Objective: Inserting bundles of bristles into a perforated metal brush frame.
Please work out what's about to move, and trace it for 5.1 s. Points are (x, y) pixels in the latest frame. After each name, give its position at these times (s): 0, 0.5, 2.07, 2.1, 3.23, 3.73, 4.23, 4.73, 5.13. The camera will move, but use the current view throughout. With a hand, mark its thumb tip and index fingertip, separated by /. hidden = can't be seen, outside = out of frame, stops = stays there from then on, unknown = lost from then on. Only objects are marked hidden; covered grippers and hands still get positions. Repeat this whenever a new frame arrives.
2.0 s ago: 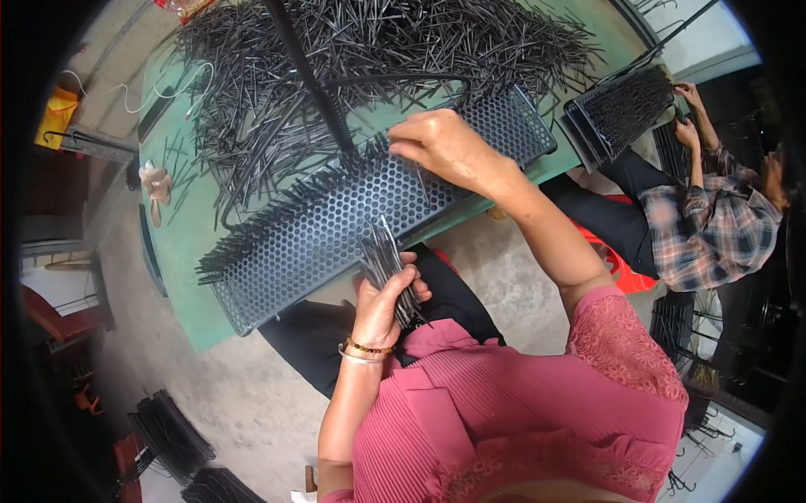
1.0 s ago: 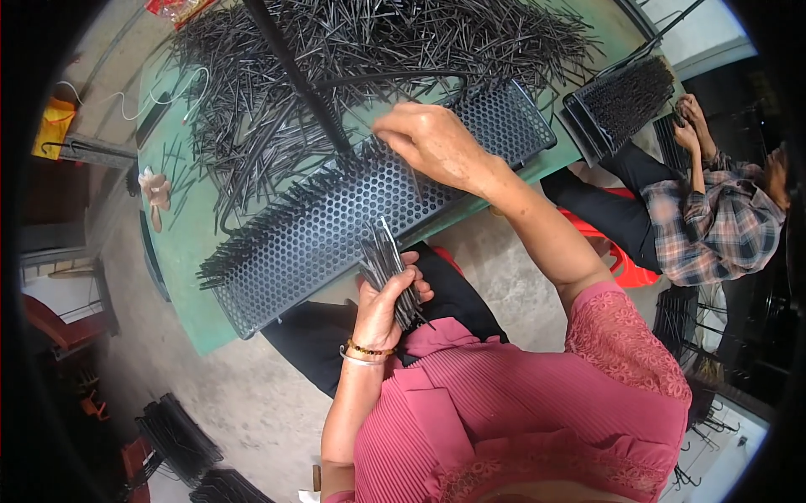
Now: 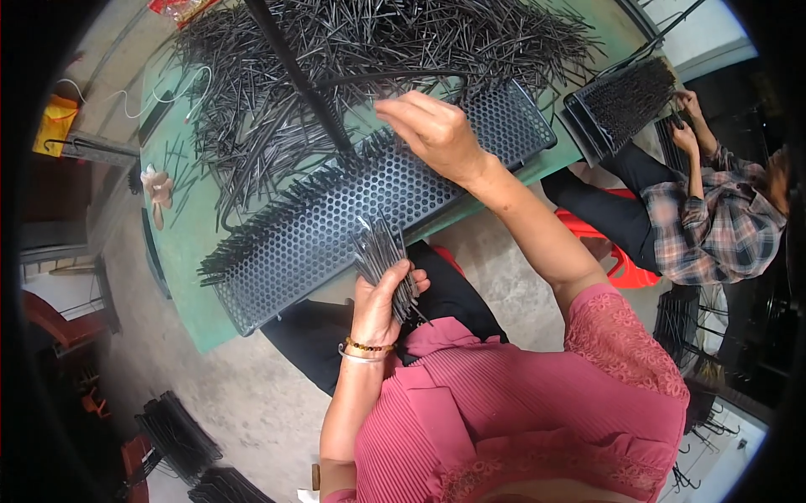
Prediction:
right hand: (388, 117)/(385, 107) (385, 138)/(383, 128) (387, 128)/(380, 115) (386, 129)/(378, 115) (401, 144)/(383, 132) (399, 150)/(391, 141) (384, 124)/(381, 121) (391, 192)/(385, 185) (384, 150)/(377, 142)

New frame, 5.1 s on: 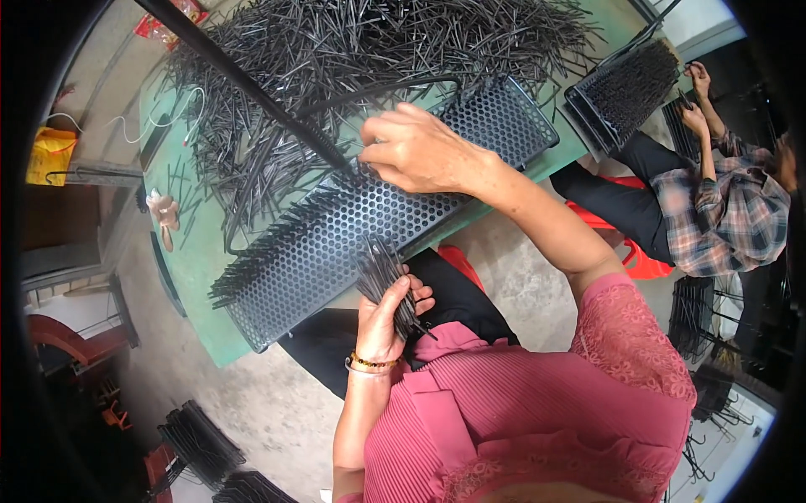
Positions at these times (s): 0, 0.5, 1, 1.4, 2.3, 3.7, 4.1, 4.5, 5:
bundle of thin dark bristle rods: (388, 284) (392, 283) (395, 283) (393, 284) (397, 274) (400, 275) (403, 271) stops
left hand: (403, 279)/(405, 269) (409, 280)/(411, 271) (411, 280)/(414, 271) (410, 280)/(413, 271) (412, 269)/(418, 259) (415, 267)/(420, 253) (419, 265)/(426, 254) (419, 268)/(425, 257) (423, 269)/(431, 259)
right hand: (378, 165)/(370, 158) (374, 160)/(372, 155) (367, 158)/(367, 150) (367, 165)/(368, 156) (397, 139)/(391, 128) (412, 221)/(406, 217) (408, 125)/(405, 112) (398, 136)/(392, 123) (404, 128)/(397, 99)

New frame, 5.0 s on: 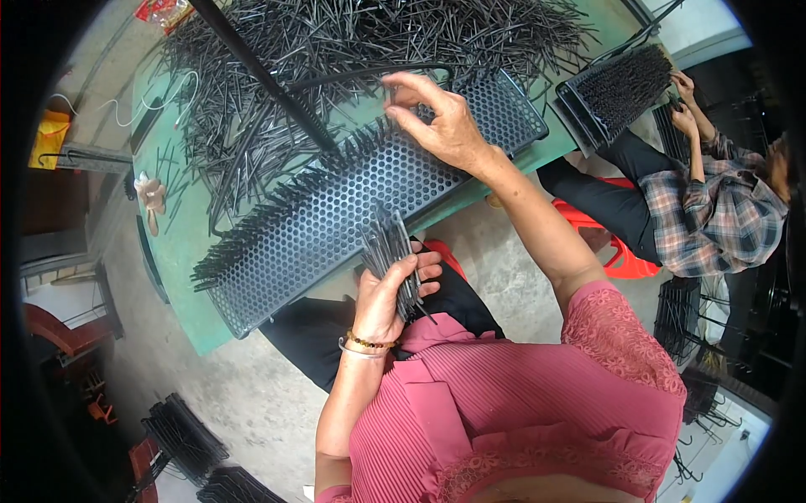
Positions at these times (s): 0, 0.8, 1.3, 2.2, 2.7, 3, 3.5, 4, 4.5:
bundle of thin dark bristle rods: (393, 259) (393, 258) (391, 258) (392, 257) (393, 260) (393, 261) (364, 258) (390, 256) (387, 255)
left hand: (409, 255)/(417, 246) (409, 255)/(414, 246) (408, 253)/(414, 240) (407, 255)/(414, 243) (408, 256)/(415, 242) (408, 257)/(415, 243) (365, 243)/(370, 231) (401, 252)/(410, 244) (400, 253)/(406, 246)
right hand: (395, 112)/(390, 83) (395, 131)/(399, 121) (397, 218)/(393, 211) (399, 106)/(388, 103) (399, 135)/(395, 126) (402, 129)/(397, 121) (428, 294)/(410, 298) (442, 113)/(440, 81) (400, 98)/(389, 74)

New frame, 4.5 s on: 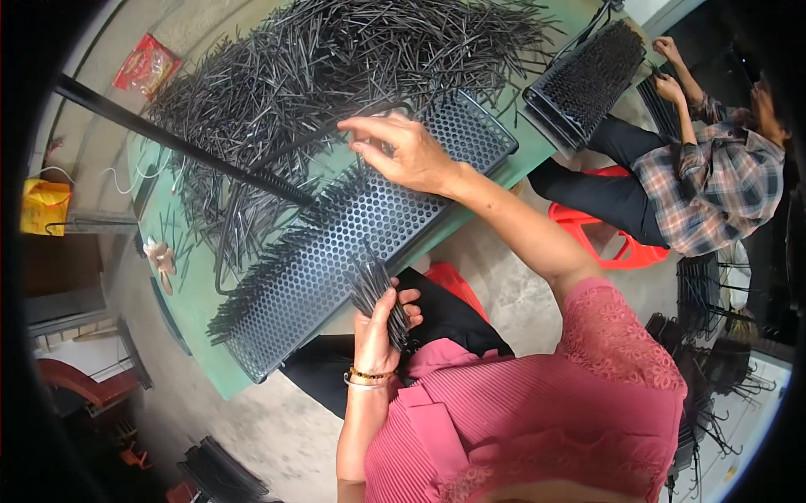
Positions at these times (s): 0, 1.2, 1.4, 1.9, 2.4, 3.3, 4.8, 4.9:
left hand: (389, 292)/(396, 283) (403, 293)/(407, 282) (399, 294)/(404, 281) (406, 293)/(412, 277) (407, 285)/(412, 275) (396, 279)/(403, 265) (409, 289)/(414, 277) (409, 289)/(415, 278)
right hand: (360, 147)/(344, 127) (369, 171)/(349, 161) (373, 175)/(358, 163) (387, 205)/(380, 193) (363, 144)/(358, 127) (396, 232)/(390, 228) (375, 154)/(367, 139) (377, 153)/(368, 138)

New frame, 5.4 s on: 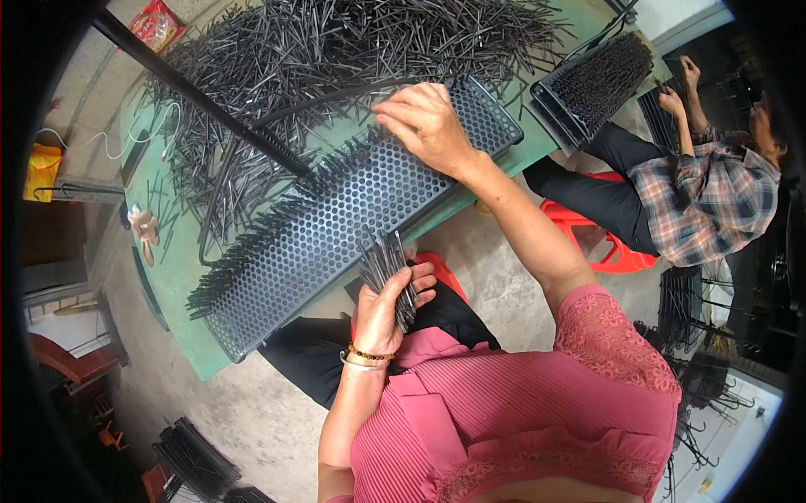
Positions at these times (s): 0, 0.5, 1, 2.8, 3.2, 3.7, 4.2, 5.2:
bundle of thin dark bristle rods: (388, 274) (377, 276) (371, 279) (337, 317) (353, 302) (357, 298) (348, 304) (362, 303)
left hand: (405, 269)/(411, 257) (393, 269)/(399, 258) (386, 273)/(395, 268) (348, 311)/(357, 292) (367, 296)/(376, 279) (364, 291)/(376, 278) (363, 299)/(367, 286) (370, 292)/(378, 281)
right hand: (383, 121)/(380, 110) (386, 118)/(378, 103) (383, 117)/(372, 104) (354, 253)/(347, 240) (356, 273)/(351, 263) (361, 202)/(357, 192) (388, 340)/(378, 321) (333, 164)/(328, 153)

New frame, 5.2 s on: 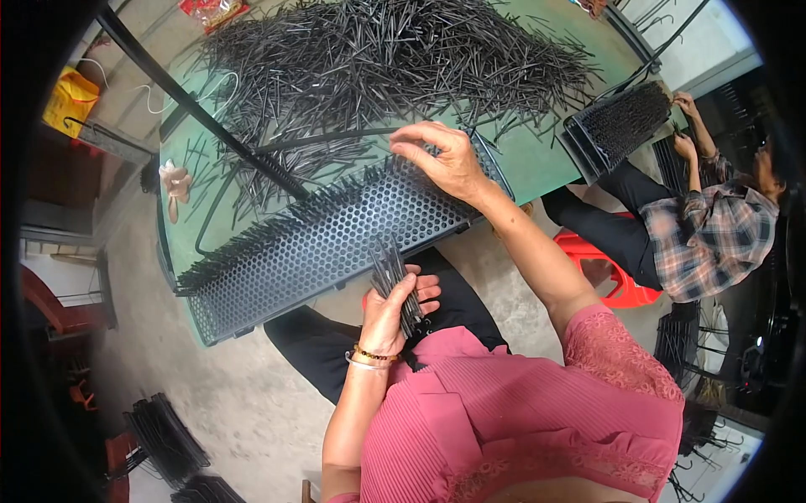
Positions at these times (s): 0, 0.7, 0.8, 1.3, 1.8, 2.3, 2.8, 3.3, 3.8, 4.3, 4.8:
bundle of thin dark bristle rods: (397, 285) (397, 285) (397, 284) (403, 283) (403, 284) (401, 282) (403, 278) stops
left hand: (408, 275)/(414, 268) (408, 276)/(416, 278) (411, 277)/(417, 277) (419, 281)/(422, 272) (421, 279)/(422, 265) (413, 273)/(419, 266) (418, 271)/(423, 262) (423, 267)/(428, 260) (418, 271)/(425, 264) (417, 267)/(421, 255) (423, 265)/(428, 256)
right hand: (401, 148)/(397, 138) (396, 166)/(388, 151) (394, 168)/(385, 151) (393, 167)/(385, 155) (394, 168)/(391, 157) (395, 165)/(381, 152) (411, 234)/(408, 222) (422, 132)/(418, 117) (406, 155)/(398, 141) (411, 244)/(412, 236) (438, 161)/(435, 149)

